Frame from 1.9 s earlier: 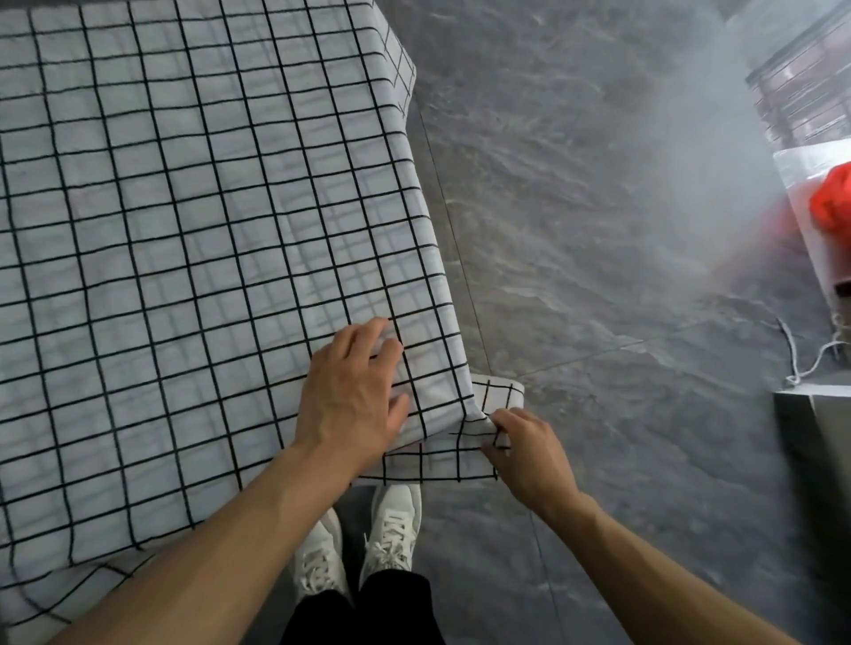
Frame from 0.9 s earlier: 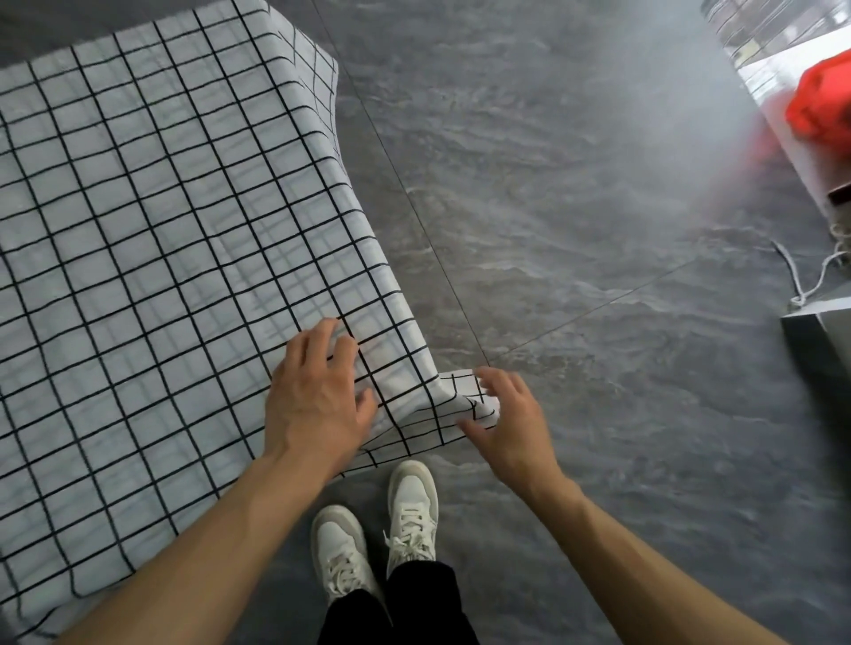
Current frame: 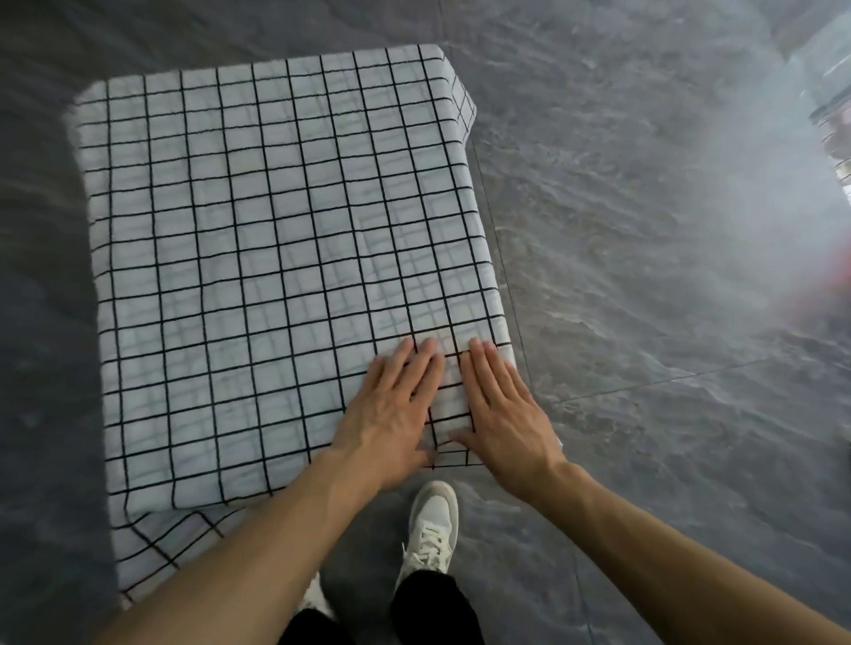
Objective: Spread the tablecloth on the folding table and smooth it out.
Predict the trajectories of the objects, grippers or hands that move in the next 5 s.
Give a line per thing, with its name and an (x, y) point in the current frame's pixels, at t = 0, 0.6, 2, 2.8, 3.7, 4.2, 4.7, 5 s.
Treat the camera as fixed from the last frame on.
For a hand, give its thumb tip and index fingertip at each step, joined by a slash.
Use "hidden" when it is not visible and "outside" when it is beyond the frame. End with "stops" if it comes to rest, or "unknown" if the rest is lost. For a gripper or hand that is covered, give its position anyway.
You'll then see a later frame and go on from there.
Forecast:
white black-grid tablecloth: (286, 259) (274, 265) (244, 263) (206, 262) (263, 221) (211, 159) (208, 134) (243, 147)
left hand: (441, 443)/(440, 347) (363, 449)/(344, 367) (133, 516)/(90, 444) (123, 519)/(95, 456) (126, 272)/(111, 229) (110, 165)/(109, 132) (106, 99)/(106, 73) (105, 96)/(122, 64)
right hand: (449, 431)/(470, 354) (369, 452)/(365, 363) (297, 476)/(271, 378) (184, 496)/(163, 389) (133, 304)/(146, 223) (98, 171)/(128, 151) (123, 175)/(143, 75) (120, 170)/(144, 71)

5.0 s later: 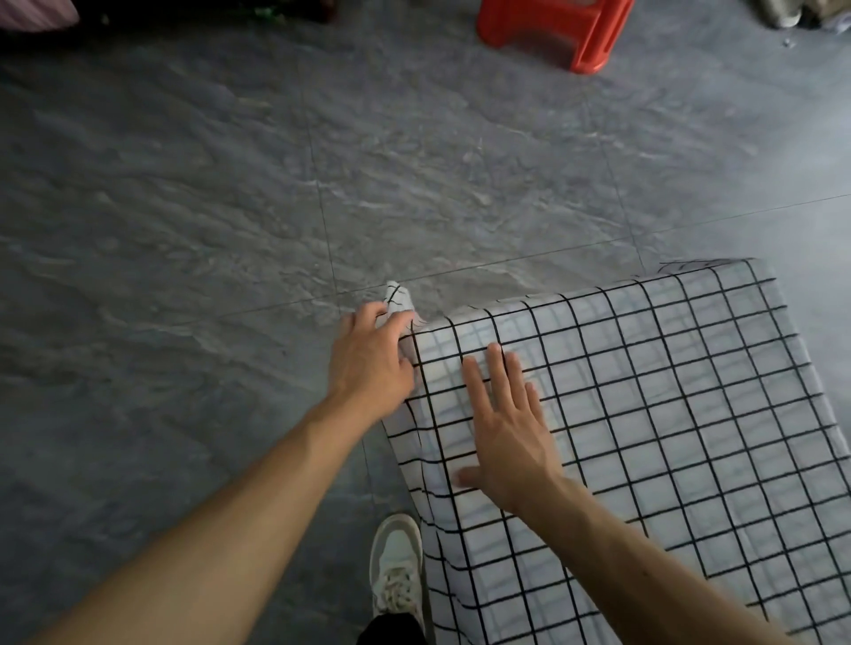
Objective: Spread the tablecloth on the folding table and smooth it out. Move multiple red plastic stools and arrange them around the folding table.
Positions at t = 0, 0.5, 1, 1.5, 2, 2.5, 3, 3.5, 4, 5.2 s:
white black-grid tablecloth: (652, 479) (652, 473) (655, 479) (629, 501) (621, 511) stops
left hand: (401, 356)/(410, 309) (359, 334)/(364, 317) (362, 328)/(377, 300) (474, 384)/(489, 346) (584, 496)/(582, 430) (720, 531)/(635, 453) unknown
right hand: (451, 466)/(477, 351) (452, 466)/(480, 350) (450, 467)/(478, 349) (451, 468)/(478, 348) (624, 523)/(655, 446) outside unknown

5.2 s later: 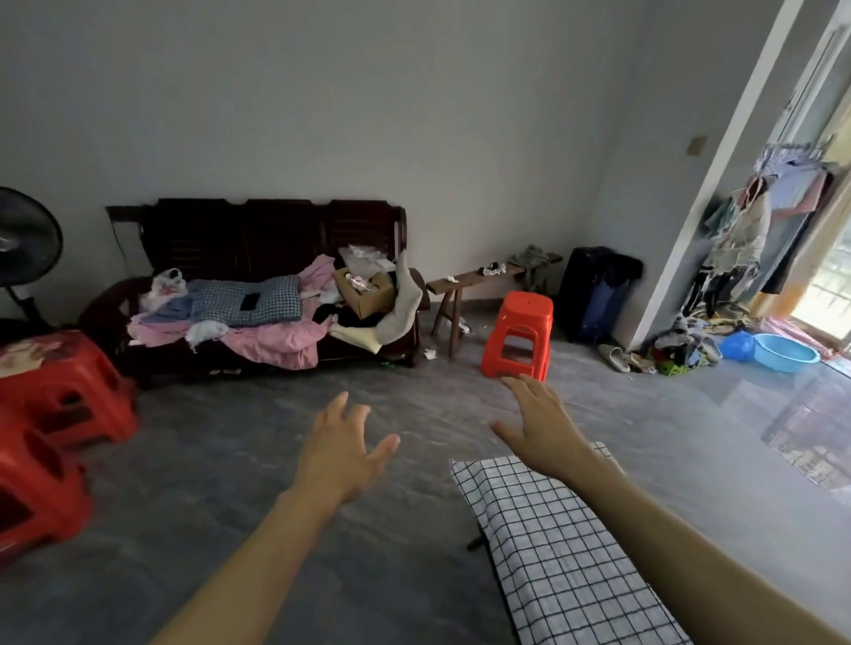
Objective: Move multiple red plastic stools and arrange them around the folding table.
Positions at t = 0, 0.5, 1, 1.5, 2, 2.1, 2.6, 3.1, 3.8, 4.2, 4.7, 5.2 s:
red plastic stool: (521, 332) (521, 332) (521, 332) (521, 332) (521, 332) (521, 332) (521, 332) (521, 332) (521, 332) (523, 334) (528, 333) (577, 292)
left hand: (396, 433)/(368, 403) (362, 357)/(343, 338) (407, 287)/(393, 275) (416, 260)/(410, 252) (449, 252)/(447, 248) (460, 248)/(458, 244) (493, 234)/(491, 232) (511, 230)/(509, 230) (520, 257)/(516, 258) (520, 294)/(517, 288) (525, 293)/(524, 284) (563, 247)/(569, 238)
right hand: (489, 419)/(506, 376) (446, 353)/(462, 321) (464, 292)/(478, 271) (456, 262)/(469, 245) (486, 262)/(502, 251) (494, 262)/(509, 250) (526, 239)/(537, 234) (539, 230)/(550, 226) (550, 268)/(556, 268) (538, 291)/(551, 297) (538, 298)/(558, 293) (572, 252)/(599, 244)

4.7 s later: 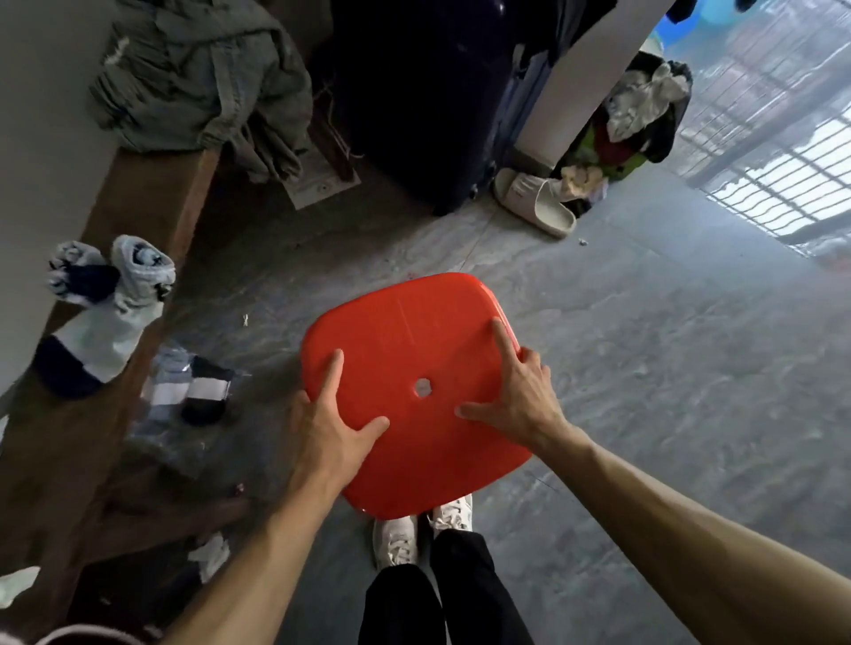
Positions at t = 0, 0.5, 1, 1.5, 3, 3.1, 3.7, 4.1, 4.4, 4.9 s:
red plastic stool: (420, 392) (714, 412) outside outside outside outside outside outside outside outside
left hand: (387, 417)/(335, 348) outside/(812, 199) unknown
right hand: (454, 410)/(496, 316) outside unknown

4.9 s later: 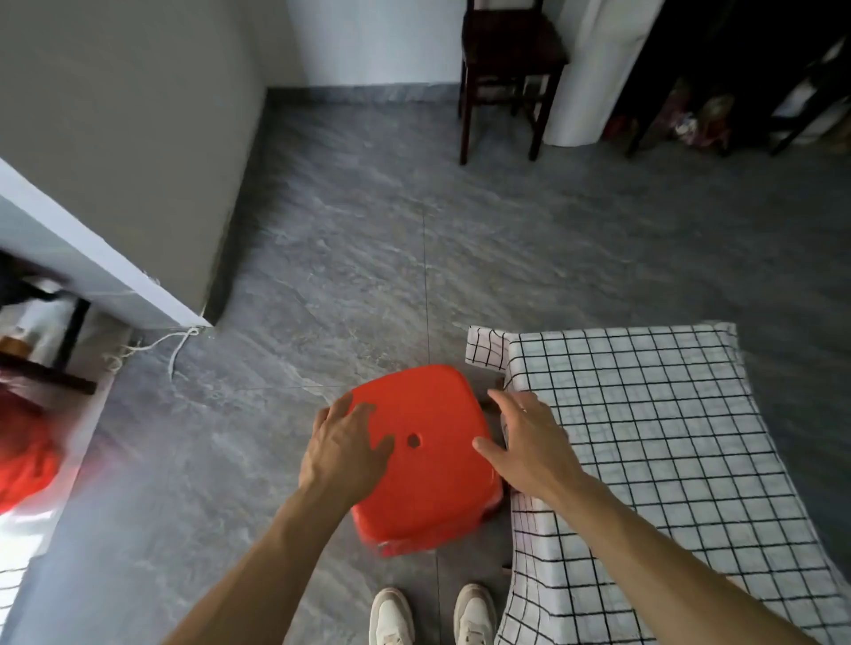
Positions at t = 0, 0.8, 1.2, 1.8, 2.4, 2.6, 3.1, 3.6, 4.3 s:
left hand: (391, 433)/(371, 399) (703, 601)/(647, 467) unknown
right hand: (472, 436)/(493, 386) outside unknown

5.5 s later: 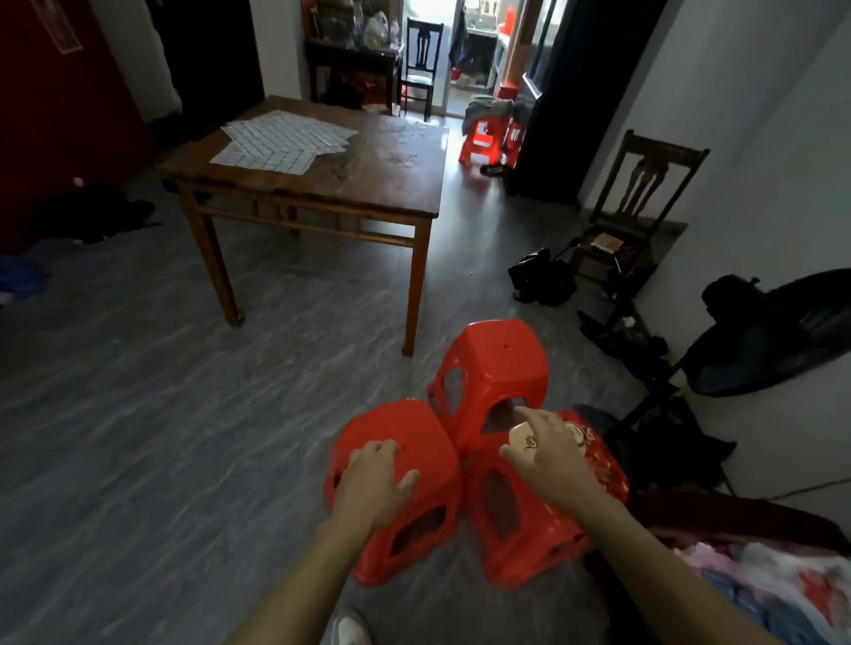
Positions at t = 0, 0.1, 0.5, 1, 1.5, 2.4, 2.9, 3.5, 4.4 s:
red plastic stool: (399, 479) (399, 479) (399, 479) (399, 479) (406, 482) (332, 453) (181, 496) outside hidden
left hand: (414, 472)/(398, 451) (409, 441)/(394, 426) (378, 388)/(364, 385) (377, 424)/(361, 426) (390, 460)/(347, 448) (326, 437)/(259, 452) (139, 527)/outside outside unknown
right hand: (502, 450)/(516, 413) (485, 418)/(501, 387) (451, 374)/(462, 349) (427, 408)/(427, 390) (421, 455)/(428, 411) (356, 412)/(354, 353) (204, 467)/(202, 374) outside unknown

